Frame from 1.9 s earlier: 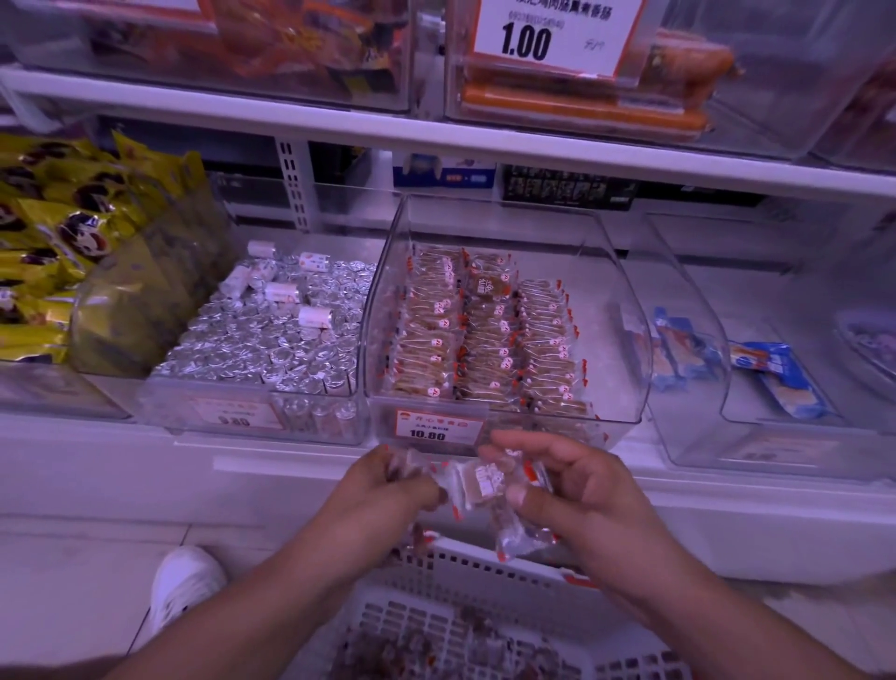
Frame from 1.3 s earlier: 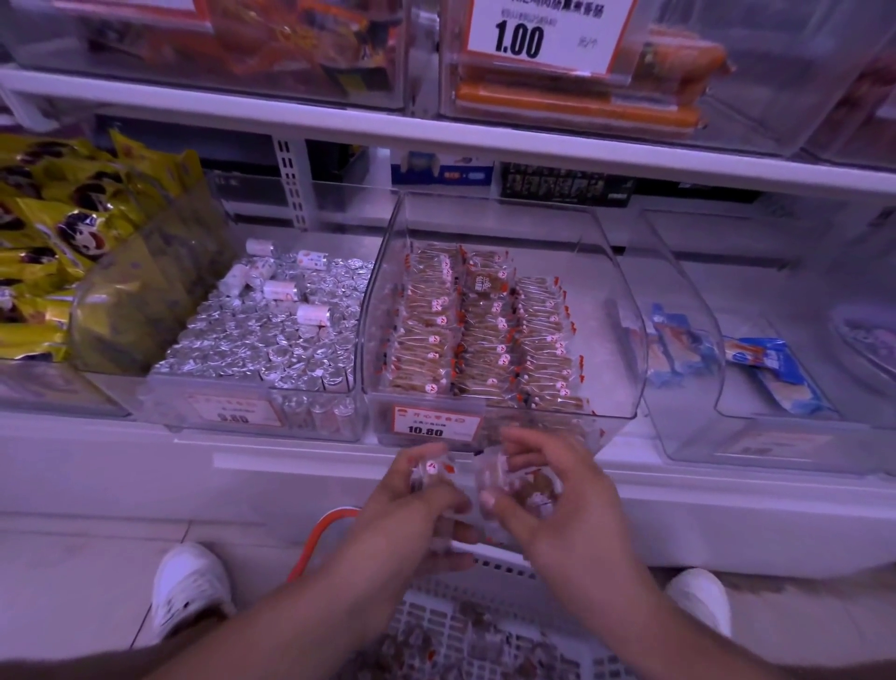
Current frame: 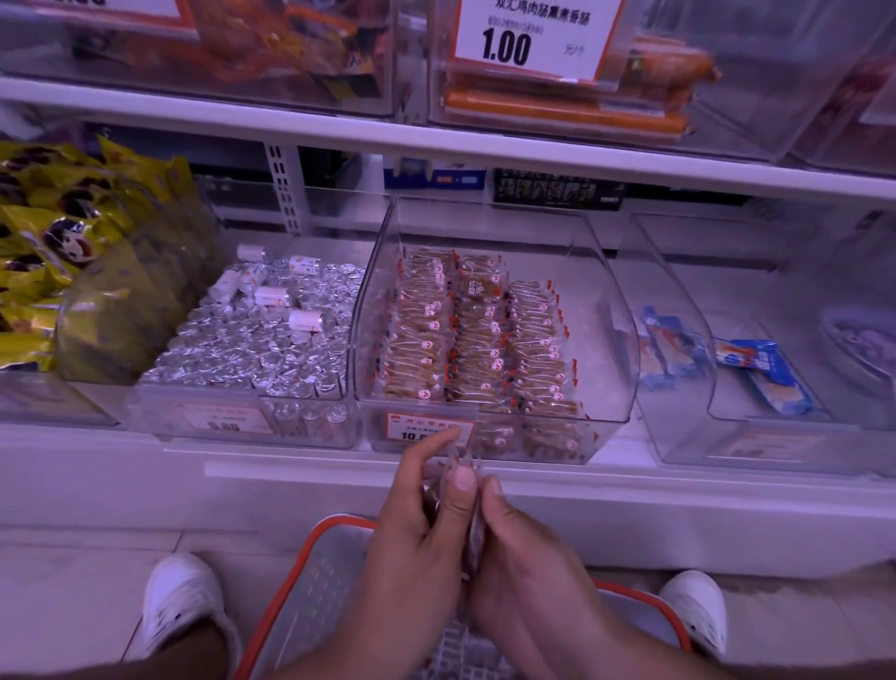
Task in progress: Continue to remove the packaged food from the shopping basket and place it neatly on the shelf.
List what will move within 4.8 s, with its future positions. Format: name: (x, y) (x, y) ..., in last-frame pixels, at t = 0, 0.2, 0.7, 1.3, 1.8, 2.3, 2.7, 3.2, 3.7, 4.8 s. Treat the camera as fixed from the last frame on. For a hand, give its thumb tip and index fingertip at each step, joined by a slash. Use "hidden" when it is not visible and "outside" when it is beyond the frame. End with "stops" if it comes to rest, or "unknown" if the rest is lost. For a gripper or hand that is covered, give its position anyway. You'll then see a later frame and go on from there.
bunch of clear-wrapped brown snacks: (459, 502) (466, 483) (495, 266) (474, 287) hidden hidden hidden hidden hidden hidden
left hand: (470, 474)/(470, 433) (486, 470)/(474, 431) (372, 318)/(342, 269) (388, 351)/(352, 278) (382, 352)/(355, 278) (383, 361)/(359, 283) (353, 396)/(362, 334) outside/(315, 672) outside/(377, 663) outside
right hand: (471, 484)/(417, 474) (476, 480)/(429, 476) (468, 288)/(486, 266) (457, 312)/(469, 255) (504, 314)/(489, 260) (472, 309)/(486, 259) (533, 313)/(517, 267) outside/(618, 659) outside/(443, 656) outside/(482, 670)

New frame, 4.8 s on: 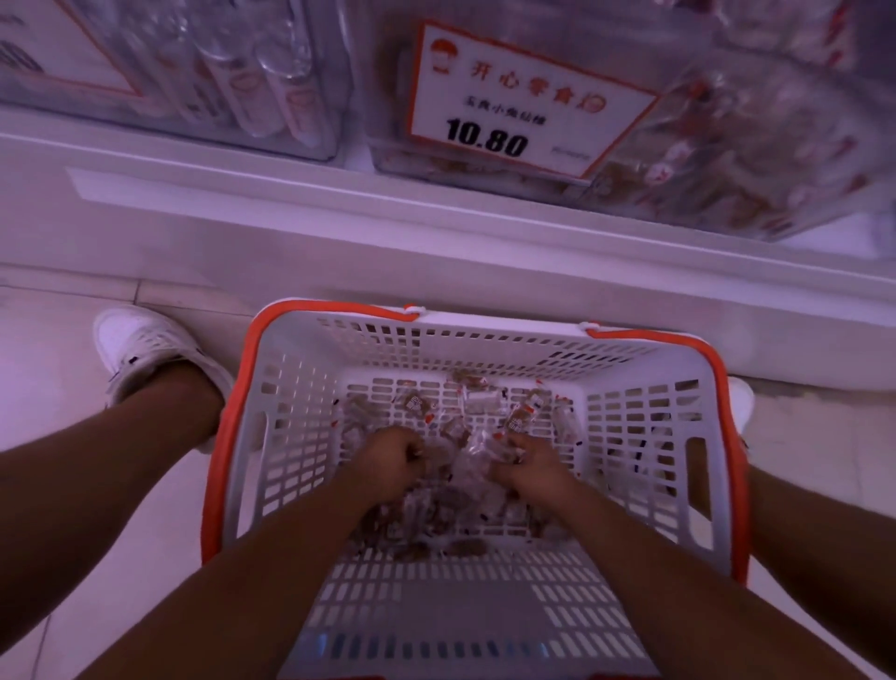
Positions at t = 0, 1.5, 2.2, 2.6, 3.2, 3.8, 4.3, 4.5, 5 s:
bunch of clear-wrapped brown snacks: (465, 457) (528, 269) (522, 333) (525, 337) (553, 423) (605, 286) (647, 298) (603, 297) (557, 293)
left hand: (420, 462)/(417, 467) (548, 181)/(509, 227) (531, 155)/(542, 272) (573, 241)/(520, 267) (701, 249)/(647, 298) (764, 354)/(690, 77) (708, 345)/(810, 98) (703, 347)/(704, 211) (706, 282)/(612, 146)
right hand: (479, 467)/(489, 442) (589, 299)/(561, 239) (563, 321)/(533, 308) (507, 395)/(483, 313) (605, 319)/(633, 168) (675, 318)/(529, 270) (716, 253)/(553, 242) (680, 235)/(558, 235) (617, 258)/(584, 183)

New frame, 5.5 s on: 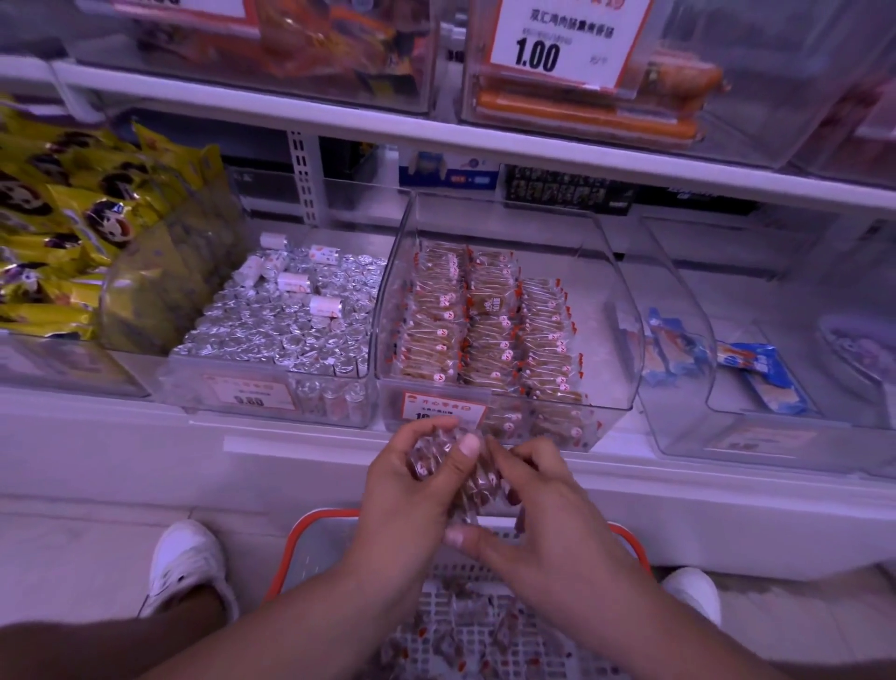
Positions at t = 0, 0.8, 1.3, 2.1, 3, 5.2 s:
bunch of clear-wrapped brown snacks: (459, 471) (514, 447) (428, 460) (496, 296) hidden hidden
left hand: (482, 443)/(467, 424) (407, 427)/(417, 397) (366, 379)/(435, 388) (373, 342)/(374, 324) (374, 347)/(374, 325) outside
right hand: (443, 538)/(460, 424) (515, 444)/(493, 448) (405, 461)/(390, 463) (507, 336)/(492, 276) (495, 336)/(489, 277) outside

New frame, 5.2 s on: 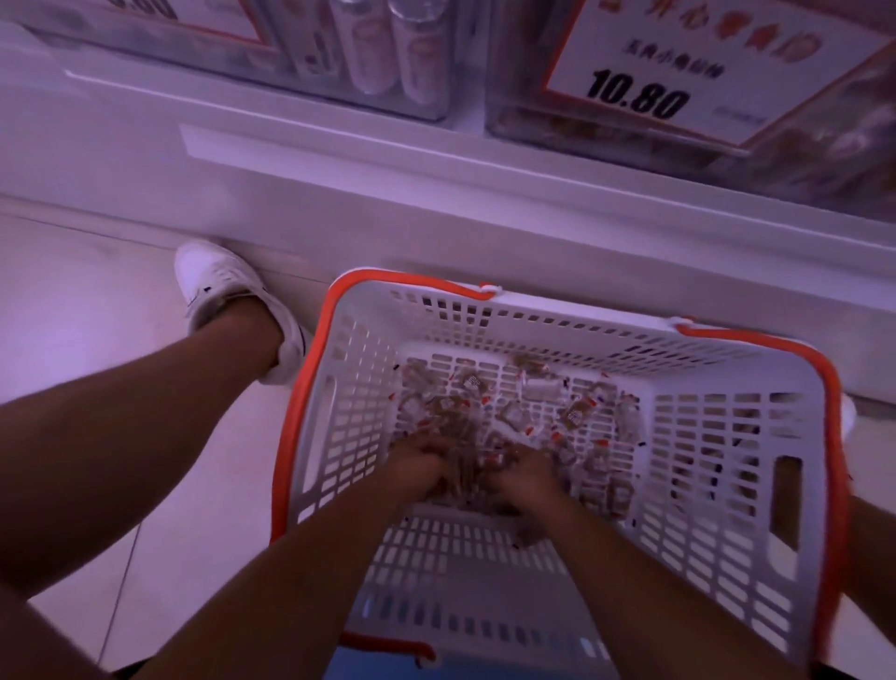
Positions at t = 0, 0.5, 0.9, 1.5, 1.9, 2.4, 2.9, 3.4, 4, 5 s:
bunch of clear-wrapped brown snacks: (469, 470) (495, 479) (507, 483) (527, 462) (551, 391) (828, 463) (712, 345) (719, 349) (773, 288) (764, 322)
left hand: (449, 491)/(470, 463) (457, 465)/(463, 431) (465, 475)/(477, 445) (487, 489)/(494, 459) (516, 409)/(530, 382) (858, 630)/outside (814, 317)/(776, 252) (841, 336)/(717, 233) outside/(806, 256) (784, 203)/(723, 226)
right hand: (476, 480)/(484, 460) (527, 466)/(531, 462) (526, 494)/(530, 487) (559, 469)/(559, 456) (589, 410)/(598, 419) outside (724, 450)/(753, 225) (748, 459)/(696, 315) outside (697, 381)/(750, 246)

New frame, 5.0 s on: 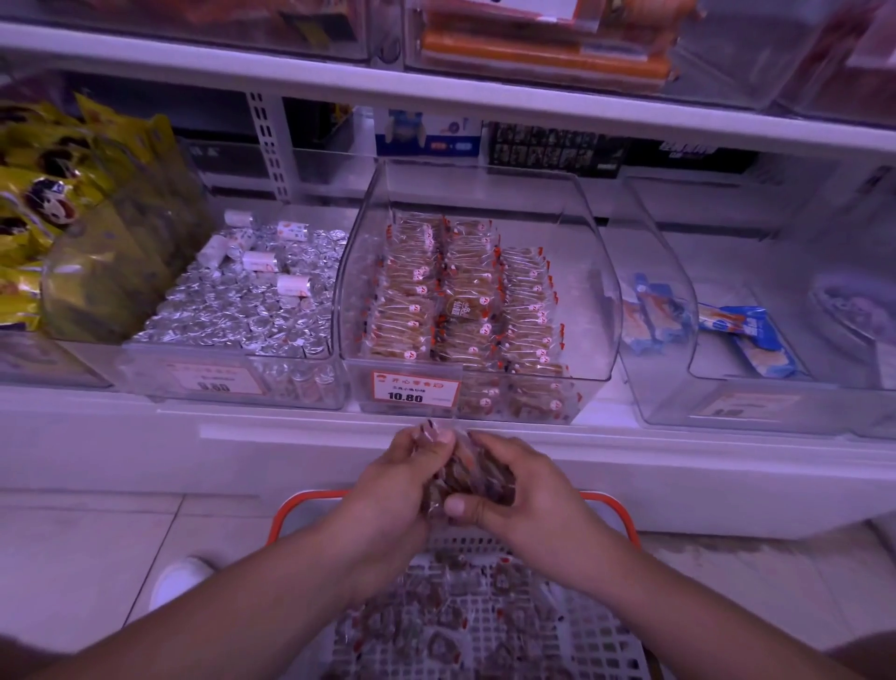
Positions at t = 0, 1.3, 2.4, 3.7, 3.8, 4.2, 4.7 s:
bunch of clear-wrapped brown snacks: (468, 474) (486, 439) (476, 436) (472, 323) stops
left hand: (451, 431)/(459, 438) (395, 397)/(426, 391) (457, 437)/(460, 387) (452, 316)/(459, 299) (448, 322)/(467, 297) (454, 329)/(453, 310) (462, 315)/(463, 292)
right hand: (443, 502)/(447, 446) (482, 435)/(495, 403) (457, 466)/(451, 429) (483, 346)/(454, 296) (482, 347)/(464, 281) (491, 343)/(462, 280) (498, 346)/(484, 313)

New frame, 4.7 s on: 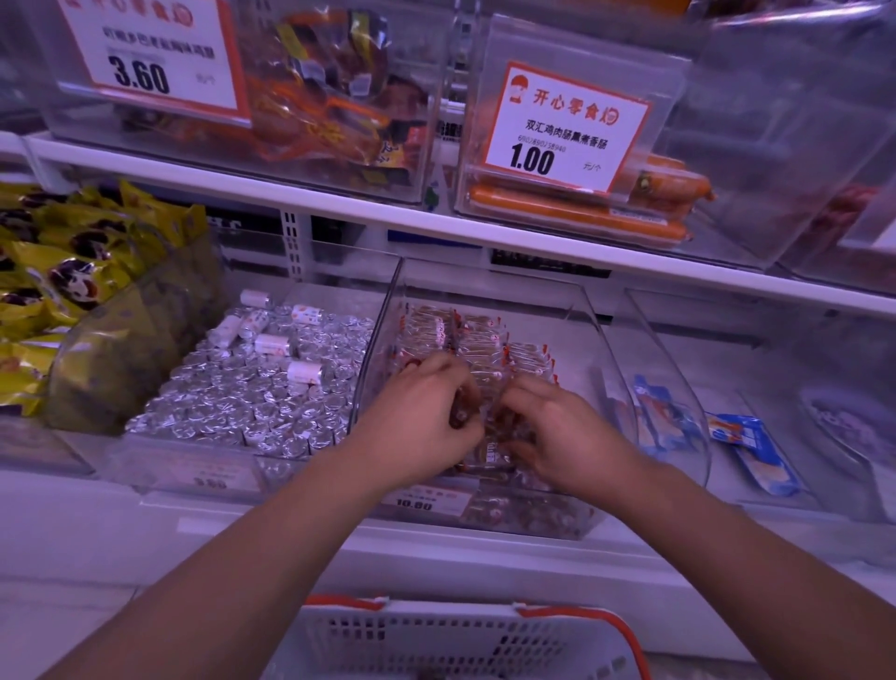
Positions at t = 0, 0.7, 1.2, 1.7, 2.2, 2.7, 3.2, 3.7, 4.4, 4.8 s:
bunch of clear-wrapped brown snacks: (483, 425) (499, 408) (494, 415) (485, 441) (480, 435) (489, 430) (482, 429) (477, 426) (486, 431) (490, 448)
left hand: (477, 419)/(478, 395) (469, 396)/(477, 372) (492, 399)/(497, 382) (465, 430)/(464, 438) (469, 428)/(478, 402) (473, 443)/(481, 413) (478, 455)/(479, 412) (466, 443)/(475, 380) (478, 446)/(494, 381) (464, 506)/(490, 494)
right hand: (510, 451)/(497, 416) (547, 392)/(539, 360) (527, 427)/(518, 397) (503, 470)/(482, 440) (486, 463)/(487, 430) (469, 459)/(503, 375) (485, 451)/(471, 402) (480, 458)/(487, 376) (479, 471)/(488, 370) (595, 556)/(567, 544)

